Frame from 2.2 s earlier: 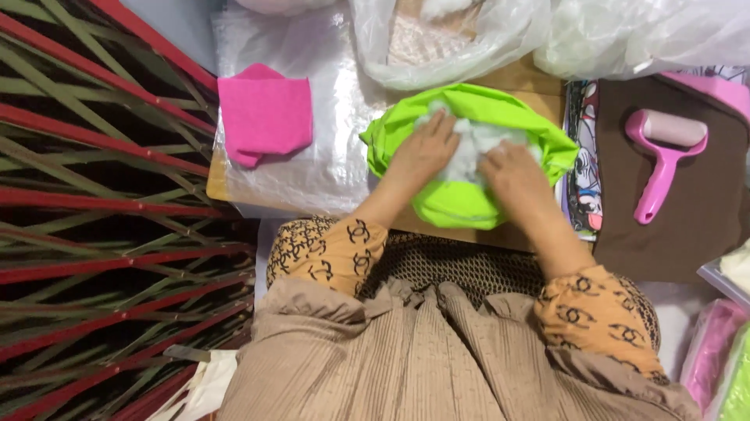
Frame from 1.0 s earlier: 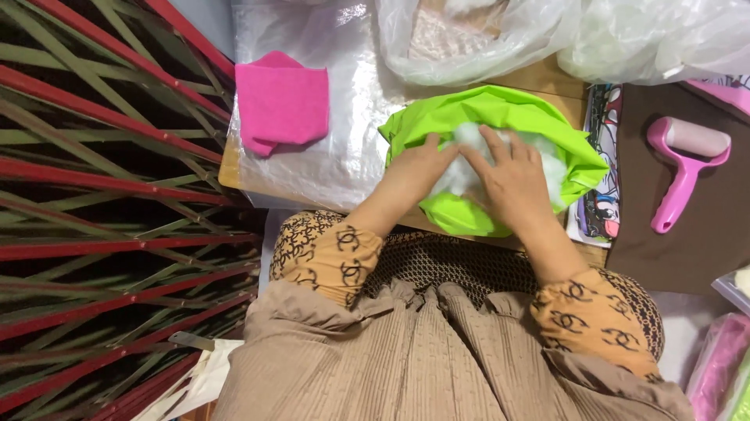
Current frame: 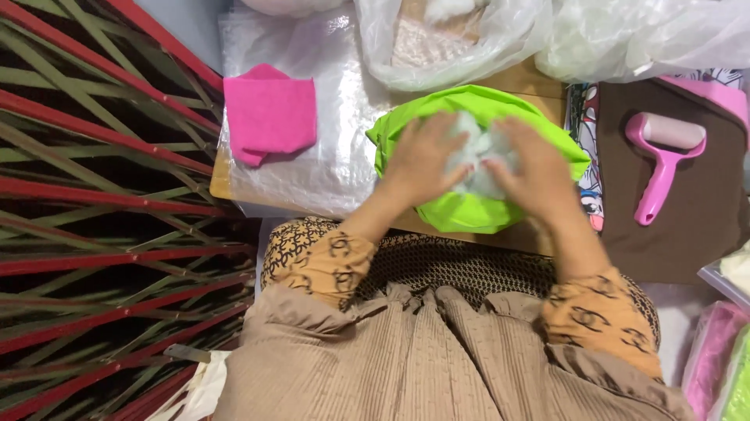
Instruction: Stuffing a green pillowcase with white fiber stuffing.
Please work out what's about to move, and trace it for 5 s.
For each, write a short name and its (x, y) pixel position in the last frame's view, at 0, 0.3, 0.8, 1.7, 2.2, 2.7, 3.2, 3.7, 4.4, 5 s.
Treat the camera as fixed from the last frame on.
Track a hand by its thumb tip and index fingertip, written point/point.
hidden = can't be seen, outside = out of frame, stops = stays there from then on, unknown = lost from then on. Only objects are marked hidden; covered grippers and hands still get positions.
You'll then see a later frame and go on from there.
green pillowcase: (476, 158) (476, 160) (499, 134) (489, 146) (558, 105) (484, 143) (472, 160) (474, 160) (479, 159) (490, 158)
left hand: (472, 166)/(470, 135) (399, 151)/(390, 159) (373, 80)/(397, 68) (363, 113)/(369, 95) (350, 110)/(357, 102) (407, 157)/(398, 166) (458, 160)/(448, 142) (475, 142)/(475, 123) (481, 111)/(479, 36) (531, 103)/(493, 63)
right hand: (488, 162)/(497, 123) (558, 169)/(570, 174) (625, 103)/(603, 97) (624, 146)/(599, 120) outside/(746, 126) (558, 205)/(545, 167) (479, 166)/(489, 147) (495, 134)/(503, 114) (516, 121)/(513, 101) (533, 109)/(539, 97)

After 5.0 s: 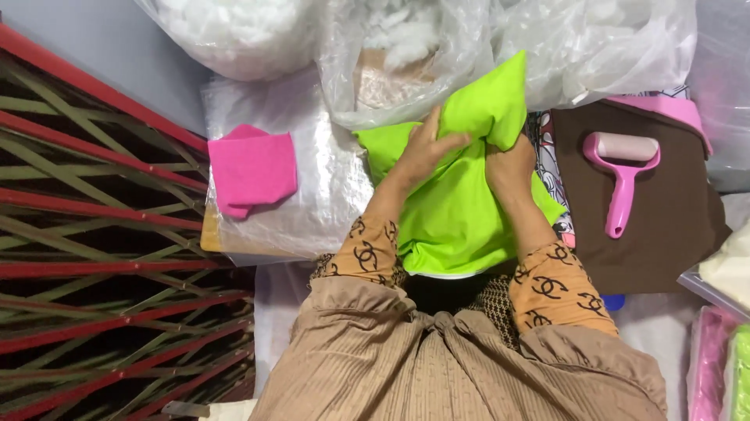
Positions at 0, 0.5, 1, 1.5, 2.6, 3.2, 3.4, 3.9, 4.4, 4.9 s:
green pillowcase: (457, 187) (463, 192) (467, 203) (457, 191) (449, 183) (440, 174) (451, 180) stops
left hand: (478, 138)/(446, 104) (473, 142)/(472, 135) (452, 123)/(463, 105) (475, 91)/(458, 111) (398, 193)/(365, 194) (398, 149)/(389, 135) (423, 139)/(417, 126) (437, 139)/(415, 93) (435, 129)/(439, 139) (429, 111)/(430, 127)
right hand: (492, 139)/(496, 126) (493, 135)/(496, 122) (478, 149)/(491, 103) (499, 105)/(486, 114) (427, 223)/(432, 177) (432, 144)/(440, 142) (441, 160)/(446, 90) (467, 121)/(469, 120) (475, 114)/(468, 111) (461, 121)/(455, 115)

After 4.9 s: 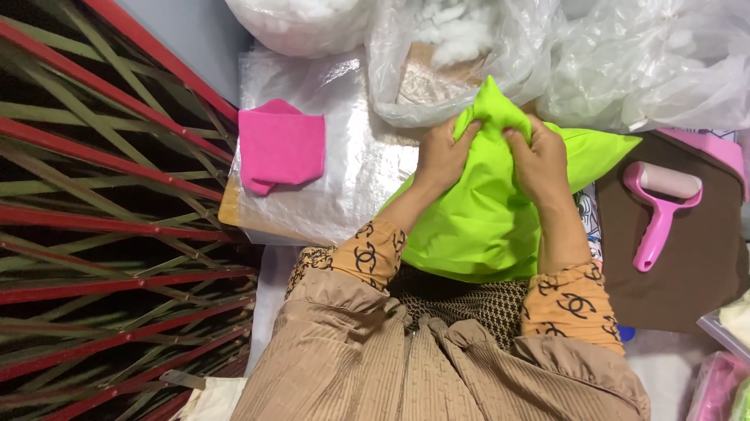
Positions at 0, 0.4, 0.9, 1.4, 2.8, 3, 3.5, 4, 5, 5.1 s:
green pillowcase: (490, 193) (482, 194) (474, 193) (472, 195) (463, 195) (467, 195) (471, 197) (480, 188) (467, 188) (468, 185)
left hand: (479, 117)/(475, 133) (473, 138)/(470, 121) (470, 144)/(464, 134) (475, 147)/(467, 128) (496, 137)/(492, 139) (522, 134)/(497, 135) (513, 148)/(509, 121) (474, 117)/(459, 85) (427, 127)/(413, 113) (417, 120)/(382, 94)
right hand: (509, 132)/(503, 124) (480, 144)/(484, 125) (507, 132)/(501, 117) (473, 141)/(479, 118) (519, 149)/(519, 137) (524, 146)/(525, 129) (531, 144)/(528, 137) (573, 133)/(624, 116) (477, 134)/(495, 110) (492, 145)/(506, 124)

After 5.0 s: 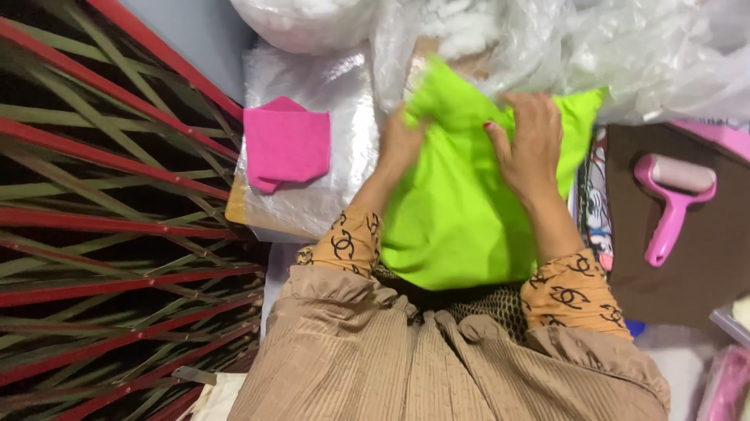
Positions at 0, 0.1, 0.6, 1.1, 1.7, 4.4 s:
green pillowcase: (475, 181) (475, 178) (470, 180) (471, 179) (473, 180) (580, 226)
left hand: (434, 119)/(420, 105) (424, 112)/(388, 85) (453, 168)/(444, 140) (452, 210)/(447, 183) (480, 234)/(453, 187) (302, 222)/(348, 197)
right hand: (486, 125)/(504, 101) (501, 138)/(516, 116) (483, 173)/(495, 151) (470, 219)/(481, 193) (502, 259)/(489, 232) unknown

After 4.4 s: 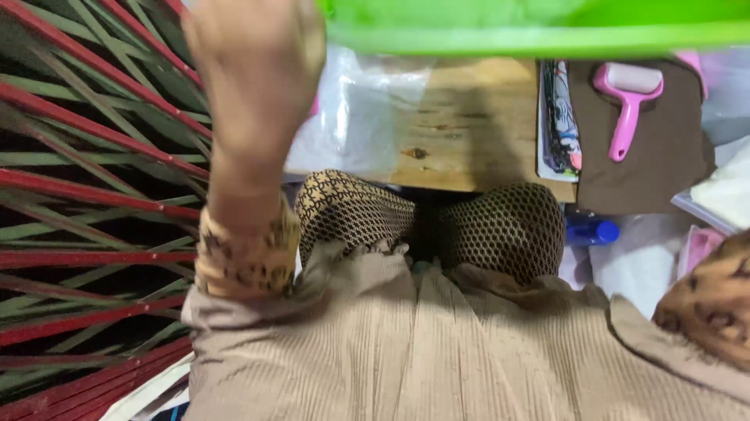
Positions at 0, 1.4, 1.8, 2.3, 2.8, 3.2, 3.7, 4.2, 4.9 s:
green pillowcase: (527, 23) (460, 96) outside (462, 52) (447, 70) (451, 61) (448, 96) (443, 91) (443, 107)
left hand: (304, 65)/(341, 38) (371, 139)/(382, 98) (377, 68)/outside (394, 85)/(391, 39) (386, 84)/(387, 79) (458, 74)/(452, 62) (449, 100)/(442, 88) (419, 101)/(422, 86) (442, 116)/(437, 91)

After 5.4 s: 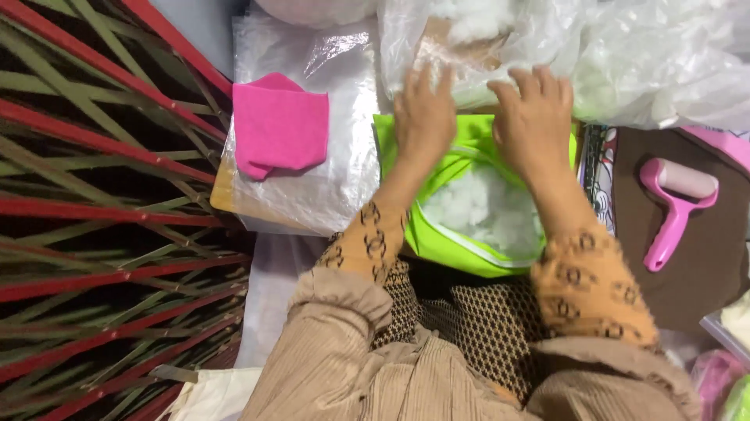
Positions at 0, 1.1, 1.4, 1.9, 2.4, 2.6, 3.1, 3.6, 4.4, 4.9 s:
green pillowcase: (478, 193) (478, 193) (478, 193) (478, 193) (478, 193) (478, 193) (478, 193) (478, 193) (478, 193) (478, 227)
clear plastic bag of white stuffing: (478, 49) (498, 65) (493, 39) (498, 53) (500, 67) (506, 66) (505, 63) (487, 75) (492, 81) (492, 81)
left hand: (442, 102)/(445, 65) (384, 101)/(375, 94) (436, 71)/(421, 44) (425, 67)/(420, 12) (422, 111)/(374, 68) (401, 87)/(379, 51) (473, 74)/(478, 72) (482, 30)/(489, 12) (458, 83)/(482, 32) (466, 218)/(467, 196)
right hand: (500, 118)/(497, 86) (611, 120)/(619, 83) (564, 71)/(597, 28) (574, 61)/(589, 51) (600, 67)/(614, 23) (624, 75)/(617, 32) (626, 53)/outside (509, 27)/(518, 8) (547, 48)/(546, 27) (486, 202)/(505, 172)

